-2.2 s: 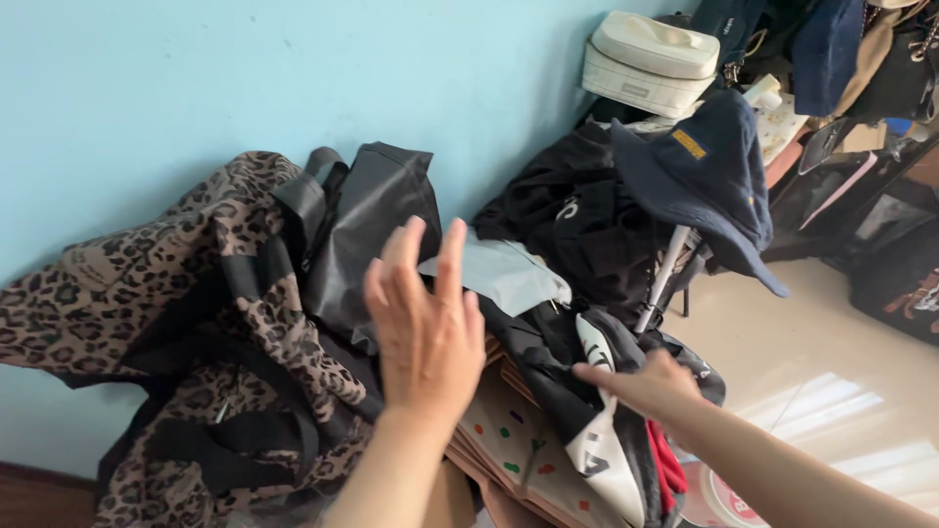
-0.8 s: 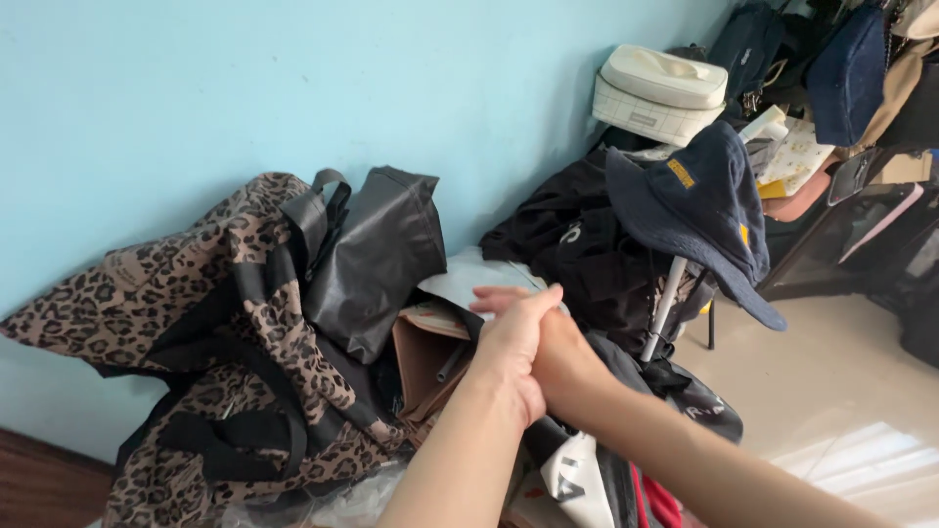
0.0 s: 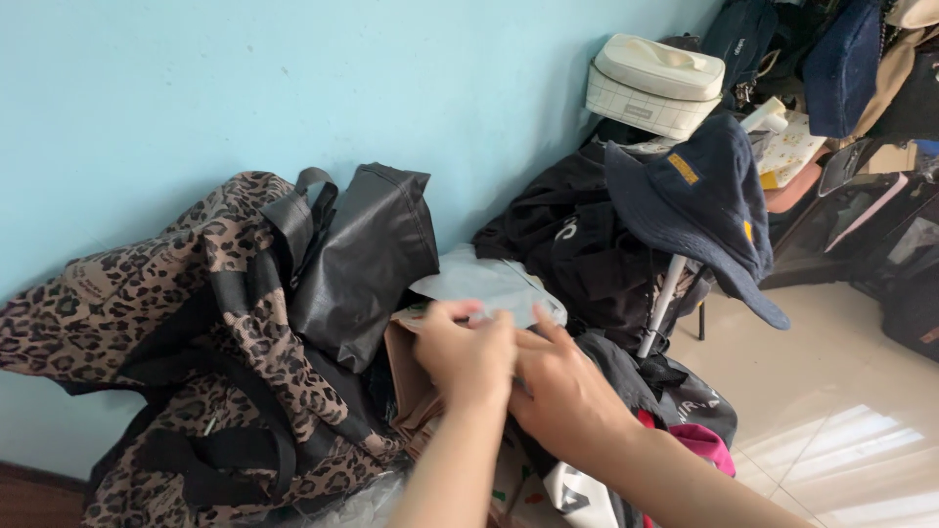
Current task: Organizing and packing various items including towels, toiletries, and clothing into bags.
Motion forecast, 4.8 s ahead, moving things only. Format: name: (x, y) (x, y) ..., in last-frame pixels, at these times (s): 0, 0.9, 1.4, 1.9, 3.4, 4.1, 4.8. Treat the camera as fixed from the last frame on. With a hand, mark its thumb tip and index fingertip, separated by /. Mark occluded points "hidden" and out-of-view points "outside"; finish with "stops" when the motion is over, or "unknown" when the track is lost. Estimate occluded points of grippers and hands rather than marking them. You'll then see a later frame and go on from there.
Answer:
leopard-print tote bag: (198, 352) (198, 352) (198, 352) (198, 352) (404, 273) (479, 186) (500, 191)
left hand: (500, 317)/(482, 318) (515, 285)/(513, 279) (496, 284)/(499, 280) (512, 297)/(514, 290) (532, 265)/(510, 246) (445, 254)/(383, 215) (523, 312)/(502, 249)
right hand: (504, 386)/(487, 365) (582, 273)/(613, 259) (591, 283)/(591, 284) (577, 285)/(580, 283) (466, 348)/(456, 329) (573, 187)/(568, 163) (540, 292)/(553, 215)

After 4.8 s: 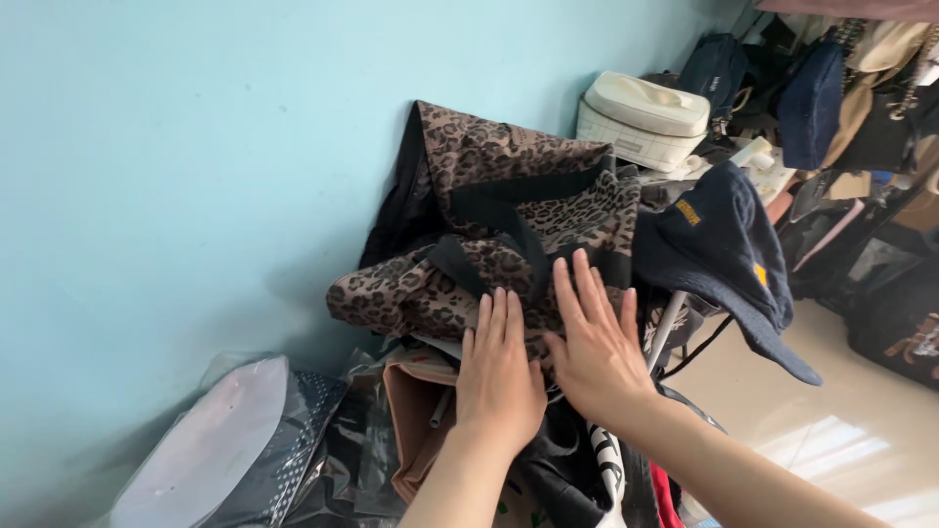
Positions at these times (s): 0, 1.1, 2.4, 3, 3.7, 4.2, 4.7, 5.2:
leopard-print tote bag: (499, 227) (509, 247) stops
clear plastic zip bag: (227, 447) (227, 447) (242, 416) (195, 445) (146, 444) (153, 450) (179, 477) (130, 491)
white fabric cap: (202, 447) (202, 447) (241, 411) (204, 431) (177, 432) (191, 431) (222, 444) (191, 435)
navy dotted ALIF pouch: (291, 447) (291, 447) hidden hidden hidden hidden (277, 469) (266, 484)
left hand: (532, 359)/(508, 292) (296, 477)/(232, 505) (317, 437)/(316, 436) (278, 437)/(286, 450) (244, 447)/(248, 454) (246, 459)/(244, 473) (220, 480)/(224, 500) (204, 470)/(216, 484)
right hand: (549, 337)/(561, 258) (392, 423)/(411, 449) (326, 476)/(343, 439) (290, 451)/(303, 450) (237, 471)/(256, 456) (270, 458)/(284, 454) (321, 409)/(334, 413) (274, 399)/(294, 393)

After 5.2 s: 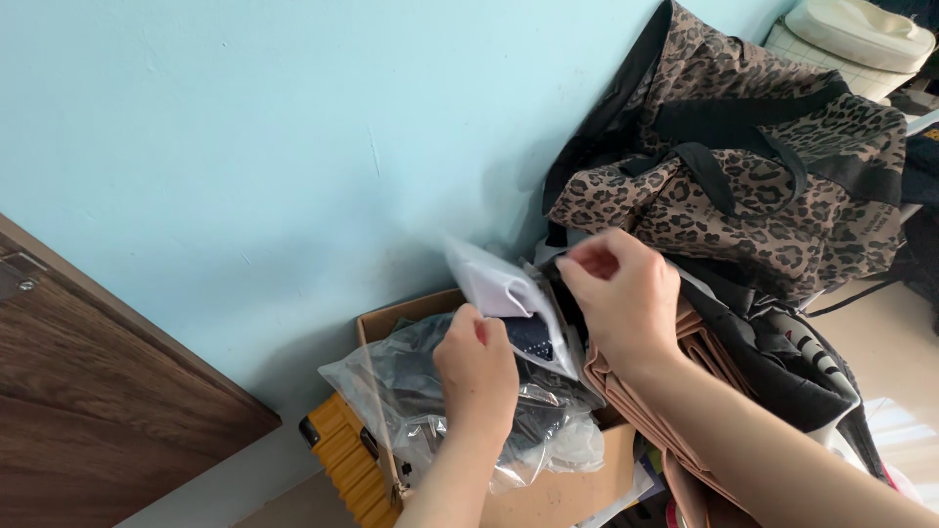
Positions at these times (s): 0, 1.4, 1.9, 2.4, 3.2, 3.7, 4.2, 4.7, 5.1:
clear plastic zip bag: (514, 308) (473, 313) (472, 321) (468, 364) (572, 369) stops
white fabric cap: (494, 285) (483, 311) (485, 323) (485, 273) (564, 240) (578, 283) (574, 220) (590, 276) (618, 371)
navy dotted ALIF pouch: (531, 340) hidden hidden (522, 354) (650, 357) stops
left hand: (487, 319)/(490, 334) (497, 349)/(494, 360) (468, 338)/(478, 360) (424, 357)/(426, 365) (536, 261)/(500, 246) (511, 296)/(503, 285) (523, 288)/(539, 227) (681, 328)/(665, 264) (569, 245)/(566, 259)
right hand: (567, 262)/(577, 262) (501, 352)/(502, 317) (522, 333)/(531, 318) (553, 262)/(539, 247) (650, 315)/(607, 306) (622, 291)/(623, 231) (651, 198)/(594, 242) (636, 242)/(593, 245) (654, 289)/(612, 290)

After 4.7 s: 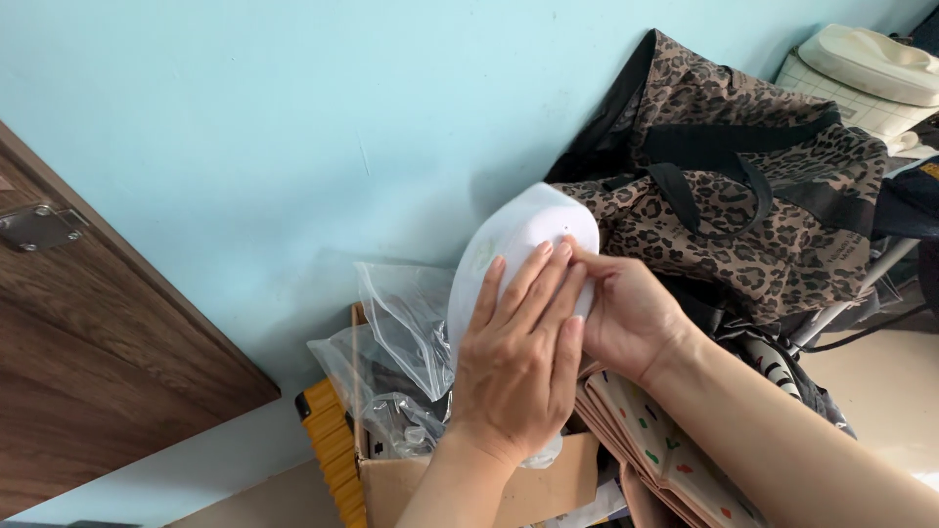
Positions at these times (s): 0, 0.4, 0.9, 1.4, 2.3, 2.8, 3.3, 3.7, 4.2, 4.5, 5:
clear plastic zip bag: (414, 323) (414, 323) (414, 323) (414, 323) (414, 323) (427, 308) (375, 283) (395, 270) (371, 293) (424, 290) (449, 302)
white fabric cap: (521, 271) (554, 367) (571, 300) (528, 263) (554, 293) (506, 374) (513, 326) (520, 312) (505, 299) (487, 330) (514, 322)
navy dotted ALIF pouch: (517, 331) (517, 331) (517, 331) (517, 331) (517, 331) (483, 317) (463, 325) (445, 333) (420, 342) (435, 345) (458, 349)
left hand: (575, 318)/(576, 261) (516, 245)/(524, 261) (534, 252)/(499, 229) (553, 238)/(491, 205) (452, 286)/(461, 293) (412, 358)/(391, 336) (415, 329)/(424, 325) (430, 327)/(438, 311) (431, 346)/(425, 334) (419, 360)/(387, 301) (446, 358)/(451, 264)
right hand: (577, 246)/(540, 247) (593, 292)/(558, 291) (618, 275)/(577, 265) (552, 239)/(505, 255) (558, 298)/(529, 272) (514, 340)/(492, 358) (503, 328)/(476, 360) (517, 302)/(482, 334) (504, 302)/(486, 334) (501, 333)/(491, 352) (541, 319)/(527, 329)

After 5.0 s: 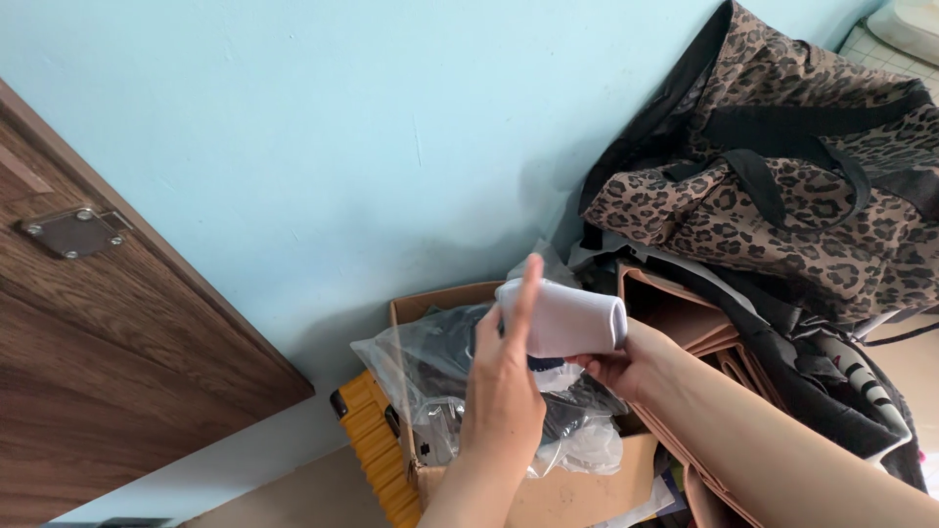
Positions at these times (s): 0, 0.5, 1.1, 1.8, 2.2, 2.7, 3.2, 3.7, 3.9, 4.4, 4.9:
clear plastic zip bag: (546, 315) (543, 313) (537, 319) (515, 320) (528, 301) (542, 298) (549, 283) (620, 285) (613, 287) (619, 285) (594, 257)
white fabric cap: (563, 320) (559, 345) (549, 339) (528, 315) (523, 285) (542, 287) (555, 273) (628, 298) (630, 300) (644, 298) (603, 301)
navy dotted ALIF pouch: (543, 362) hidden hidden (573, 345) (528, 345) (547, 345) (552, 342) hidden hidden hidden (560, 250)
left hand: (515, 366)/(525, 267) (519, 388)/(605, 339) (526, 378)/(609, 349) (479, 345)/(501, 269) (467, 260)/(464, 231) (482, 281)/(478, 285) (511, 266)/(496, 232) (560, 275)/(556, 218) (554, 275)/(554, 222) (556, 279)/(553, 227) (553, 317)/(526, 220)
right hand: (593, 317)/(579, 327) (597, 343)/(594, 351) (590, 332)/(593, 325) (561, 266)/(560, 273) (581, 240)/(586, 241) (607, 214)/(606, 217) (559, 212)/(561, 208) (548, 318)/(545, 301) (539, 328)/(552, 304) (545, 309)/(557, 301) (556, 257)/(572, 233)

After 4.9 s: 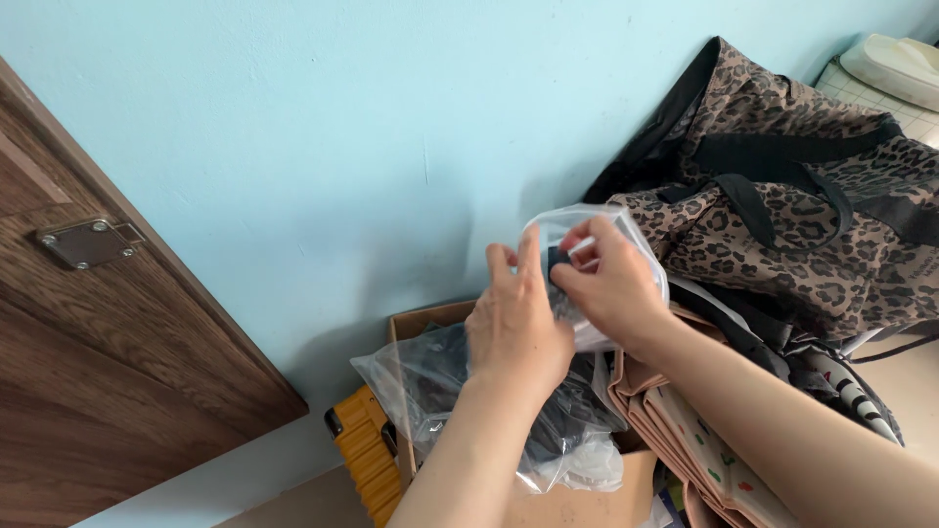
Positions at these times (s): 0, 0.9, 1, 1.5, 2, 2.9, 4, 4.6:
clear plastic zip bag: (594, 271) (584, 277) (583, 279) (605, 259) (602, 325) (612, 294) (680, 364) (680, 364)
white fabric cap: (602, 315) (596, 292) (594, 294) (633, 281) (593, 333) (582, 347) (629, 364) (629, 364)
navy dotted ALIF pouch: (559, 265) (564, 265) (564, 265) (567, 265) (576, 252) (617, 220) (579, 256) (569, 257)
left hand: (555, 329)/(528, 235) (542, 281)/(520, 228) (552, 283)/(520, 226) (557, 291)/(534, 204) (532, 303)/(510, 218) (557, 290)/(500, 233) (525, 235)/(537, 268) (512, 244)/(527, 282)
right hand: (556, 272)/(570, 249) (512, 334)/(505, 304) (522, 333)/(520, 314) (529, 288)/(548, 264) (605, 244)/(581, 215) (688, 243)/(658, 254) (668, 233)/(671, 281) (666, 229)/(664, 267)

